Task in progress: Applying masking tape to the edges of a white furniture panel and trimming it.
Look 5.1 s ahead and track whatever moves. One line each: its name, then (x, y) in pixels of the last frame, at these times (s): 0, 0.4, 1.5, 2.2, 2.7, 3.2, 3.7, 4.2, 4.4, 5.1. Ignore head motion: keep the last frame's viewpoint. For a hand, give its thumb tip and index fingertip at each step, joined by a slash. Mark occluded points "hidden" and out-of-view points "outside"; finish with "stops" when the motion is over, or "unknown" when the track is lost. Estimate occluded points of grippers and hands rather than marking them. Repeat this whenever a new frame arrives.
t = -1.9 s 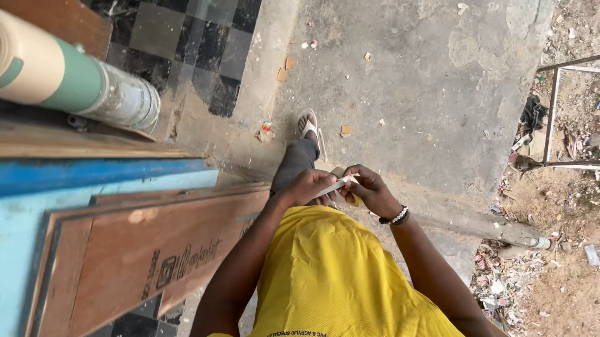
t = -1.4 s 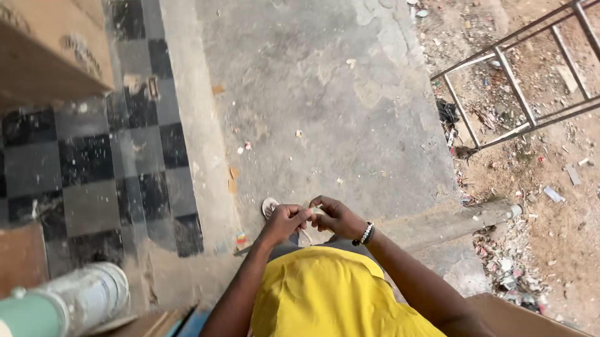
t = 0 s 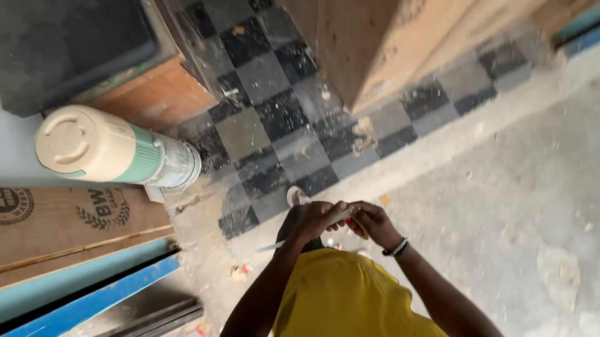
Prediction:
roll of cream masking tape: (356, 223) (341, 149) (359, 38) (338, 57) (352, 65) (346, 59) (343, 87) (355, 89) (353, 63) (390, 77)
thin grey metal blade: (302, 234) (261, 175) (332, 119) (249, 149) (297, 108) (335, 76) (322, 104) (311, 130) (315, 131) (330, 137)
left hand: (342, 204)/(342, 213) (332, 133)/(327, 142) (350, 72)/(355, 80) (332, 68)/(329, 49) (341, 69)/(338, 77) (345, 74)/(347, 85) (332, 95)/(332, 105) (344, 95)/(342, 95) (362, 69)/(362, 71) (381, 73)/(378, 75)
right hand: (354, 210)/(343, 209) (335, 131)/(327, 136) (378, 25)/(351, 9) (334, 51)/(340, 73) (340, 51)/(349, 74) (338, 59)/(347, 77) (329, 83)/(338, 99) (338, 77)/(351, 91) (356, 68)/(365, 78) (374, 69)/(379, 79)

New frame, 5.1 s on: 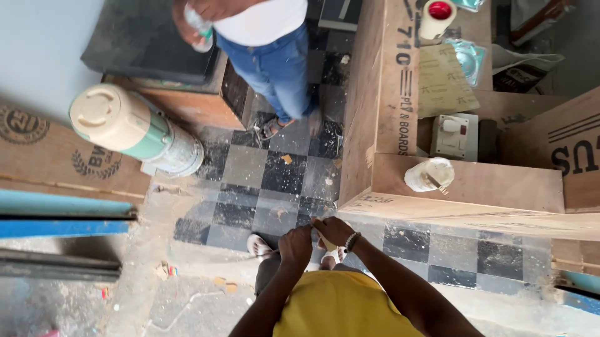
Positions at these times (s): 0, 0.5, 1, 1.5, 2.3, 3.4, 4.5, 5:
roll of cream masking tape: (323, 238) (315, 206) (318, 175) (308, 157) (251, 109) outside outside outside
thin grey metal blade: (233, 257) (233, 270) hidden hidden hidden hidden hidden outside
long strip of masking tape: (314, 199) (321, 196) (325, 167) (316, 146) (251, 98) outside outside outside
left hand: (312, 233)/(312, 231) (310, 215)/(309, 215) (315, 192)/(315, 189) (302, 174)/(306, 176) (254, 124)/(255, 126) outside outside outside
right hand: (313, 224)/(317, 231) (309, 208)/(314, 218) (315, 178)/(317, 185) (305, 159)/(307, 168) (249, 113)/(261, 122) outside outside outside

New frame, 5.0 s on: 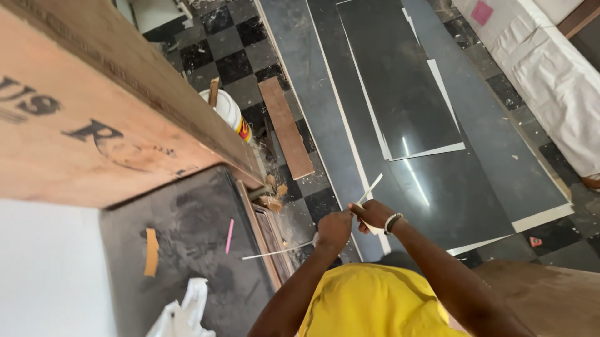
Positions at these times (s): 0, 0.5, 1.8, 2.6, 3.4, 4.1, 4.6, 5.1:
roll of cream masking tape: (369, 224) (335, 178) outside outside outside outside outside outside
thin grey metal blade: (281, 251) hidden hidden outside outside hidden hidden outside
long strip of masking tape: (370, 189) (338, 153) outside outside outside outside outside outside
left hand: (352, 213)/(352, 218) (323, 168)/(321, 172) outside outside outside outside outside outside
right hand: (350, 203)/(358, 219) (324, 163)/(331, 175) outside outside outside outside outside outside

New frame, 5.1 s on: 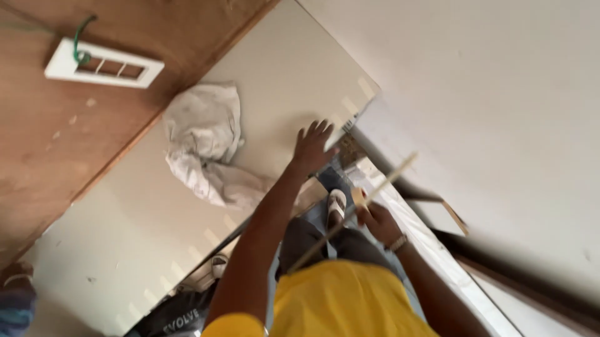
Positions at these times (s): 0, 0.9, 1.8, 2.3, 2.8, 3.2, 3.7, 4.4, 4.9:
roll of cream masking tape: (359, 199) (352, 126) (327, 139) (347, 166) (369, 215) (373, 218) (375, 223) (374, 215) (365, 210)
thin grey metal blade: (319, 243) (325, 157) hidden hidden hidden hidden hidden hidden hidden
long strip of masking tape: (386, 182) (388, 112) (360, 108) (375, 141) (389, 179) (391, 183) (395, 186) (389, 178) (387, 175)
left hand: (337, 151)/(330, 125) (342, 86)/(327, 41) (319, 145)/(319, 147) (340, 181)/(340, 187) (363, 216)/(361, 224) (374, 232)/(375, 240) (369, 233)/(370, 241) (364, 231)/(359, 230) (362, 221)/(363, 223)
right hand: (360, 208)/(360, 219) (349, 143)/(350, 154) (322, 137)/(330, 151) (340, 172)/(347, 187) (361, 207)/(363, 221) (370, 218)/(375, 231) (368, 221)/(372, 235) (368, 213)/(371, 226) (363, 212)/(369, 225)

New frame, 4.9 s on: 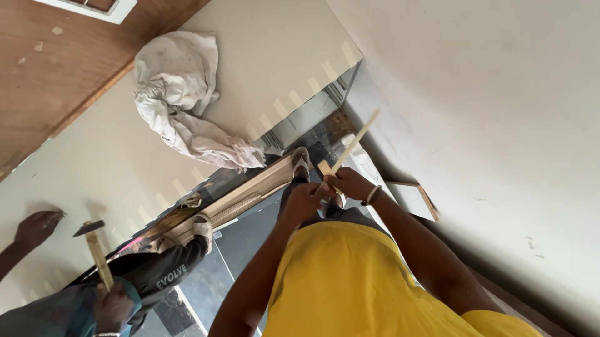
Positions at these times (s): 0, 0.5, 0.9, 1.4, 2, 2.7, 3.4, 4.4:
roll of cream masking tape: (328, 175) (323, 174) (326, 171) (322, 159) (320, 171) (293, 149) (258, 140) (289, 59)
thin grey metal blade: hidden (294, 233) (307, 198) (292, 204) (274, 212) hidden hidden (264, 94)
long strip of masking tape: (354, 142) (345, 131) (352, 135) (353, 119) (351, 129) (317, 106) (275, 114) outside
left hand: (322, 185)/(324, 188) (318, 188)/(321, 192) (319, 183)/(320, 189) (319, 178)/(320, 177) (309, 180)/(311, 181) (285, 166)/(289, 170) (240, 146)/(244, 132) (239, 40)/(239, 41)
right hand: (325, 177)/(330, 190) (322, 177)/(327, 187) (323, 178)/(327, 186) (320, 169)/(325, 179) (313, 169)/(319, 183) (288, 152)/(294, 164) (249, 131)/(256, 148) (268, 64)/(276, 71)

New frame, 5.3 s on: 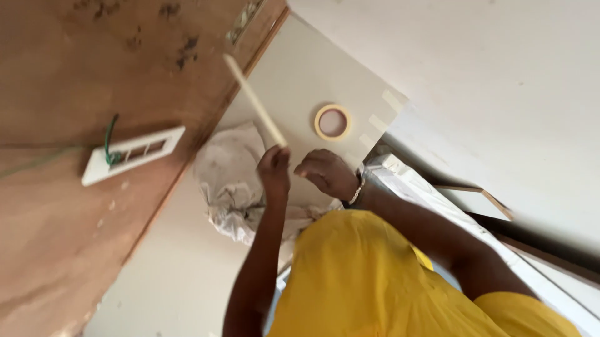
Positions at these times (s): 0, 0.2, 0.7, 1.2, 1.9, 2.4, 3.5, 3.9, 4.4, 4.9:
long strip of masking tape: (255, 100) (271, 108) (351, 102) (363, 77) (362, 72) (362, 73) (367, 75) (366, 75) (367, 76) (365, 70)
left hand: (287, 154)/(288, 154) (266, 169)/(265, 163) (311, 84)/(308, 78) (331, 54)/(328, 48) (338, 56)/(328, 44) (351, 64)/(349, 68) (351, 61)/(352, 67) (350, 62)/(354, 68) (349, 68)/(350, 70) (340, 52)/(327, 45)
right hand: (303, 171)/(301, 170) (308, 158)/(310, 138) (386, 121)/(394, 116) (393, 100)/(401, 98) (390, 96)/(397, 100) (389, 99)/(397, 98) (396, 103)/(401, 101) (384, 103)/(386, 99) (392, 94)/(389, 94) (395, 92)/(395, 101)

